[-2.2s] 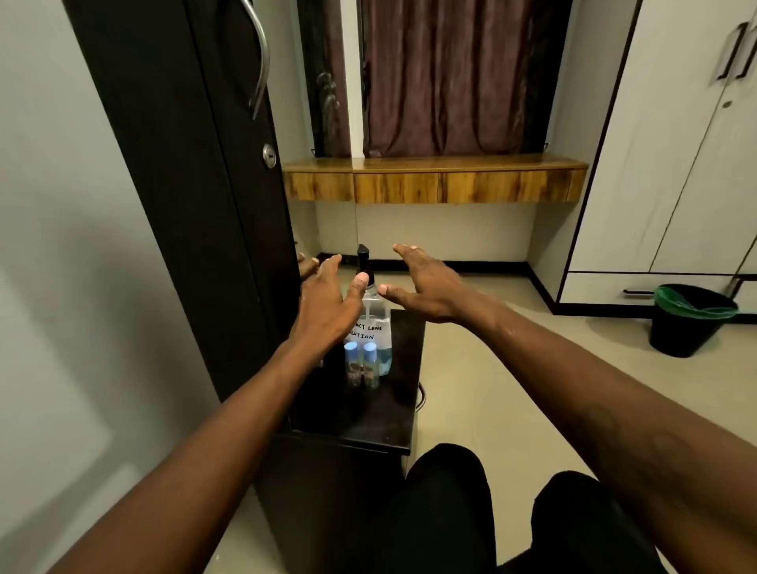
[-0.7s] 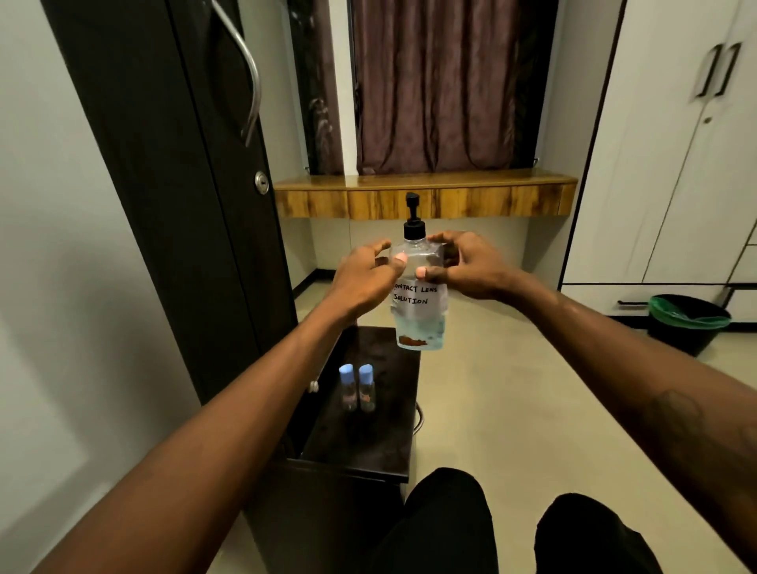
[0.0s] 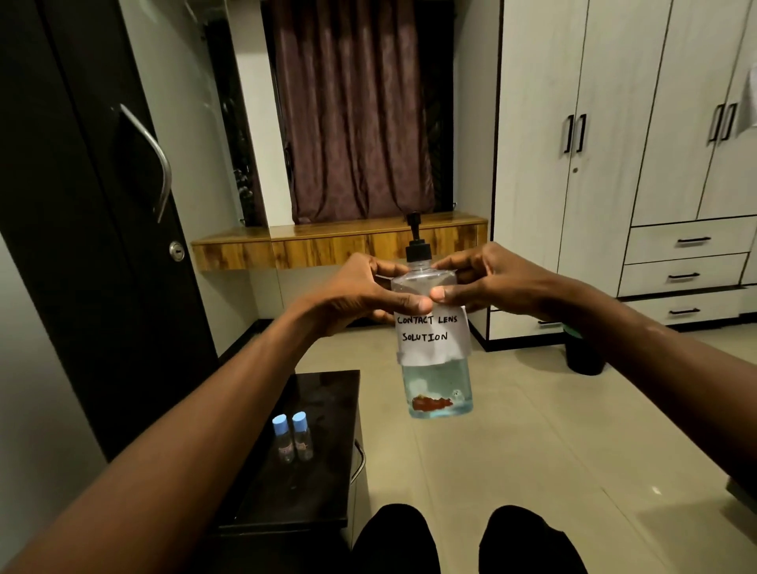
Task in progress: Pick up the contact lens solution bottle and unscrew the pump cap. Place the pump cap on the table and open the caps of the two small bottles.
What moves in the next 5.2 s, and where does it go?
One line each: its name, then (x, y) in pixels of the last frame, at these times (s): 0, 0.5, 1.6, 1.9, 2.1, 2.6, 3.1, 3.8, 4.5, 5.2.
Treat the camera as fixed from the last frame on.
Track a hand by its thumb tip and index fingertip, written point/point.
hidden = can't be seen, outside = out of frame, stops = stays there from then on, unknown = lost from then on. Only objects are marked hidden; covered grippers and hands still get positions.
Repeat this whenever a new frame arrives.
clear contact lens solution bottle: (432, 341) (437, 350) (425, 349) (422, 351) (419, 349) (408, 352) (403, 355) (378, 355) (310, 362) (293, 377)
black pump cap with white tube: (416, 240) (436, 253) (425, 246) (425, 244) (418, 242) (410, 247) (406, 253) (429, 190) (405, 266) (341, 401)
left hand: (416, 310)/(418, 281) (436, 324)/(432, 293) (423, 320)/(424, 295) (423, 323)/(424, 295) (420, 320)/(420, 290) (411, 326)/(410, 294) (405, 328)/(408, 292) (386, 335)/(386, 309) (317, 354)/(308, 334) (303, 375)/(292, 358)
right hand: (436, 294)/(425, 269) (414, 258)/(438, 253) (429, 271)/(405, 206) (414, 271)/(403, 206) (400, 267)/(408, 197) (395, 262)/(391, 187) (390, 276)/(385, 205) (404, 200)/(420, 165) (408, 265)/(410, 264) (336, 397)/(350, 398)

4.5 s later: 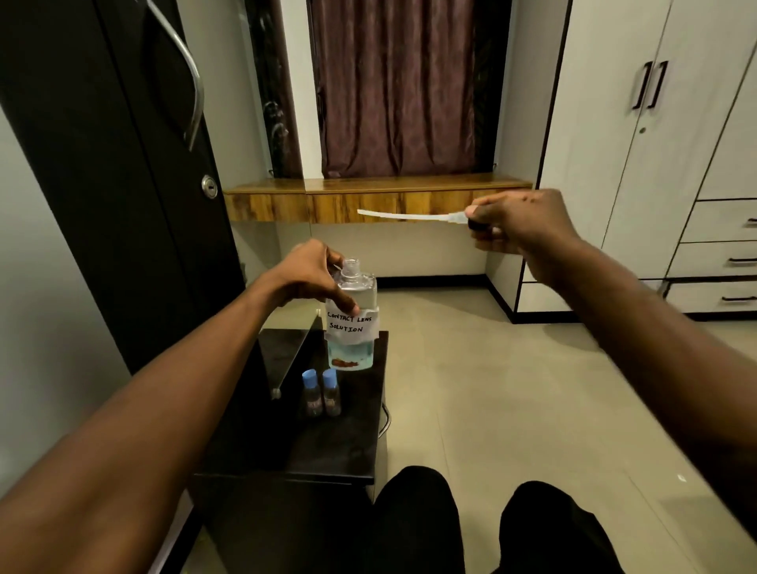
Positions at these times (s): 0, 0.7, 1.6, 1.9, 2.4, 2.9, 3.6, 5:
clear contact lens solution bottle: (351, 318) (329, 331) (326, 334) (319, 329) stops
black pump cap with white tube: (464, 219) (373, 359) (365, 379) stops
small clear bottle: (332, 401) (332, 401) (332, 401) (332, 401) (332, 399) (343, 364) (416, 291) (407, 289)
small blue cap: (330, 378) (330, 378) (330, 378) (330, 378) (330, 375) (348, 340) hidden (421, 260)
left hand: (355, 310)/(345, 289) (337, 331)/(326, 312) (333, 332)/(308, 297) (327, 344)/(298, 310) (316, 403)/(300, 363) (347, 375)/(327, 332) (433, 303)/(414, 269) (418, 301)/(403, 272)
right hand: (466, 218)/(467, 218) (368, 356)/(382, 358) (362, 364)/(375, 376) (360, 352)/(368, 354) (322, 382)/(328, 359) (345, 346)/(346, 339) (417, 260)/(423, 265) (420, 263)/(410, 255)

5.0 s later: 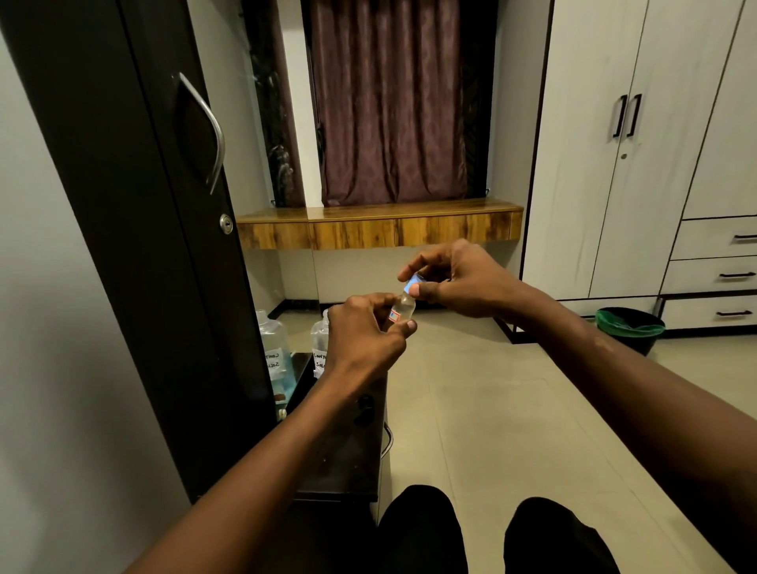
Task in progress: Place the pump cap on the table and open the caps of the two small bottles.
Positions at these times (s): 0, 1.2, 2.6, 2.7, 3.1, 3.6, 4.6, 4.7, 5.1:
small clear bottle: (402, 310) (335, 427) stops
small clear bottle: (317, 420) (317, 420) (313, 404) (312, 390) (355, 339) (401, 330) (384, 324) (382, 322) (349, 338)
small blue cap: (413, 284) (350, 418) stops
small blue cap: (313, 396) (313, 396) (313, 379) (322, 373) (357, 346) (410, 305) (390, 299) (391, 292) (379, 297)
left hand: (413, 321)/(399, 295) (352, 439)/(338, 421) (323, 416)/(294, 392) (327, 401)/(298, 377) (371, 337)/(348, 317) (417, 332)/(402, 314) (396, 329)/(376, 307) (392, 329)/(374, 308) (360, 343)/(341, 325)
right hand: (413, 286)/(404, 279) (351, 422)/(348, 415) (305, 381)/(304, 375) (306, 364)/(308, 362) (348, 304)/(354, 304) (409, 310)/(395, 301) (392, 291)/(385, 290) (399, 290)/(382, 286) (389, 295)/(372, 289)

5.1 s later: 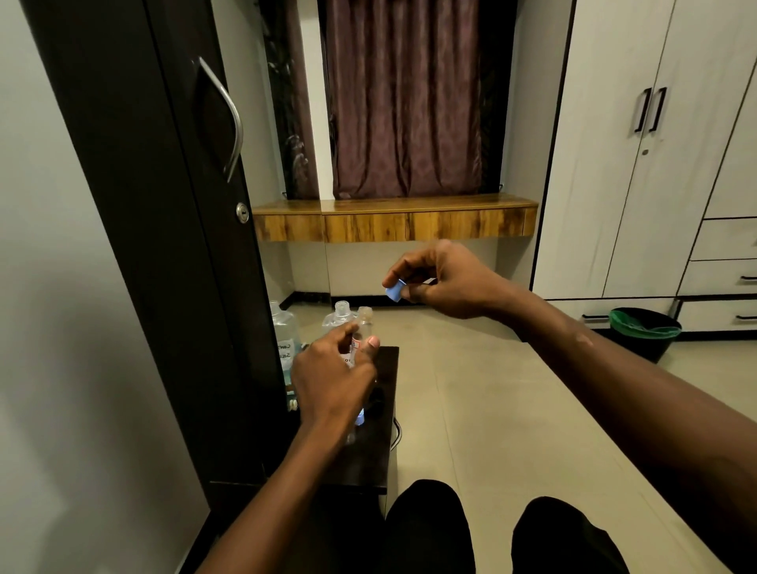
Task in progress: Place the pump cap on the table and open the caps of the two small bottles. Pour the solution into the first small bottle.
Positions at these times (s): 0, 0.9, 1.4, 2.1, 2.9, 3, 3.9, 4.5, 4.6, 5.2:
clear contact lens solution bottle: (338, 329) (338, 329) (338, 329) (335, 349) (345, 346) (345, 343) (442, 339) (478, 377) (482, 383) (484, 402)
small clear bottle: (350, 433) (350, 433) (350, 433) (350, 433) (350, 433) (350, 433) (350, 433) (350, 433) (350, 433) (346, 415)
small clear bottle: (363, 331) (316, 422) stops
small blue cap: (395, 290) (328, 386) (331, 406) stops
left hand: (374, 337)/(355, 318) (329, 429)/(322, 429) (333, 432)/(325, 431) (326, 359)/(300, 334) (331, 324)/(332, 332) (332, 321)/(334, 328) (425, 358)/(402, 308) (341, 401)/(328, 385) (345, 416)/(330, 403) (371, 413)/(349, 414)
right hand: (405, 288)/(388, 282) (333, 387)/(324, 377) (334, 410)/(331, 398) (330, 332)/(337, 328) (346, 341)/(349, 315) (346, 338)/(348, 312) (438, 288)/(432, 278) (457, 343)/(466, 307) (459, 348)/(469, 311) (462, 374)/(471, 333)

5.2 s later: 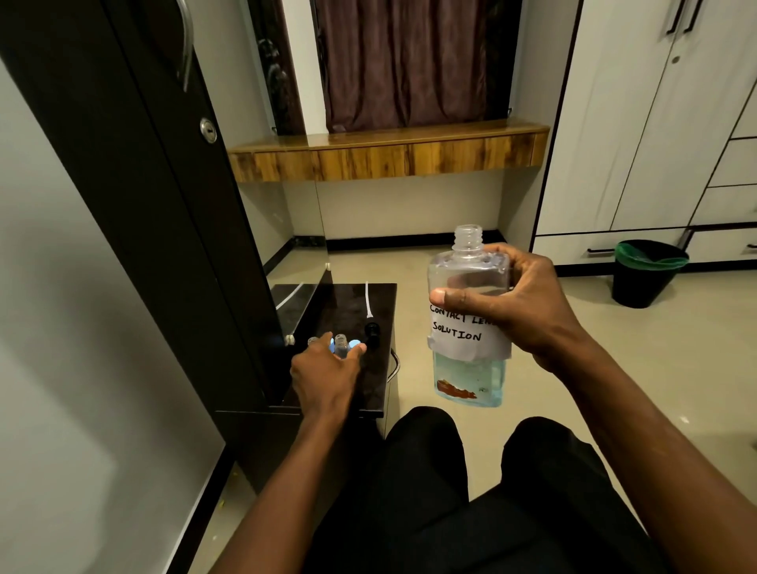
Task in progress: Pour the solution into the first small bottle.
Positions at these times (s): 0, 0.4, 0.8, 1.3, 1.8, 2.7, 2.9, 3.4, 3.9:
clear contact lens solution bottle: (468, 323) (465, 326) (483, 317) (479, 298) (477, 292) stops
small clear bottle: (341, 349) (342, 345) (380, 309) (408, 308) (411, 309) (411, 314) stops
left hand: (364, 346)/(343, 348) (361, 339)/(346, 341) (395, 313)/(380, 293) (424, 313)/(402, 286) (425, 316)/(402, 286) stops
right hand: (449, 299)/(461, 259) (441, 302)/(457, 260) (428, 316)/(449, 250) (448, 329)/(450, 261) (461, 327)/(455, 259) (466, 322)/(447, 256) (470, 322)/(447, 258) (474, 320)/(445, 256) (477, 319)/(443, 257)

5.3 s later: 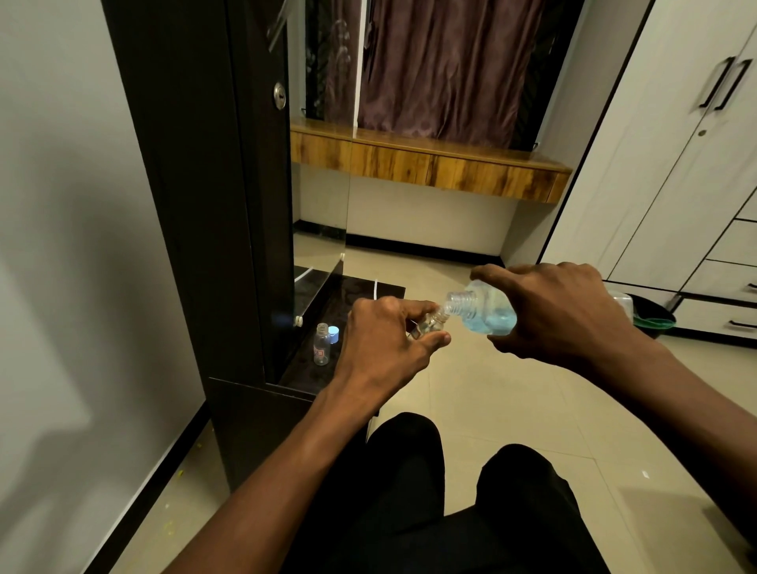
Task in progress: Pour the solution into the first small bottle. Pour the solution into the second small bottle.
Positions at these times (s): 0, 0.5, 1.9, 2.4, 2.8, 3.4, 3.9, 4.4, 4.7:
clear contact lens solution bottle: (493, 309) (489, 310) (462, 351) (460, 356) (471, 355) (495, 320) (502, 314) stops
small clear bottle: (429, 324) (428, 321) (358, 350) (358, 350) (358, 350) hidden hidden hidden hidden
small clear bottle: (322, 344) (322, 344) (322, 344) (323, 342) (338, 318) (432, 330) (440, 327) (439, 332) (438, 334)
left hand: (449, 332)/(431, 297) (447, 329)/(431, 296) (356, 357)/(341, 346) (338, 350)/(314, 323) (356, 327)/(335, 302) (452, 342)/(434, 299) (458, 341)/(436, 298) (457, 343)/(437, 302) (455, 345)/(437, 304)
right hand: (496, 337)/(475, 270) (476, 342)/(469, 273) (433, 333)/(462, 288) (431, 337)/(461, 292) (436, 341)/(467, 289) (474, 350)/(489, 284) (494, 344)/(496, 277) (507, 349)/(498, 283) (511, 346)/(495, 279)

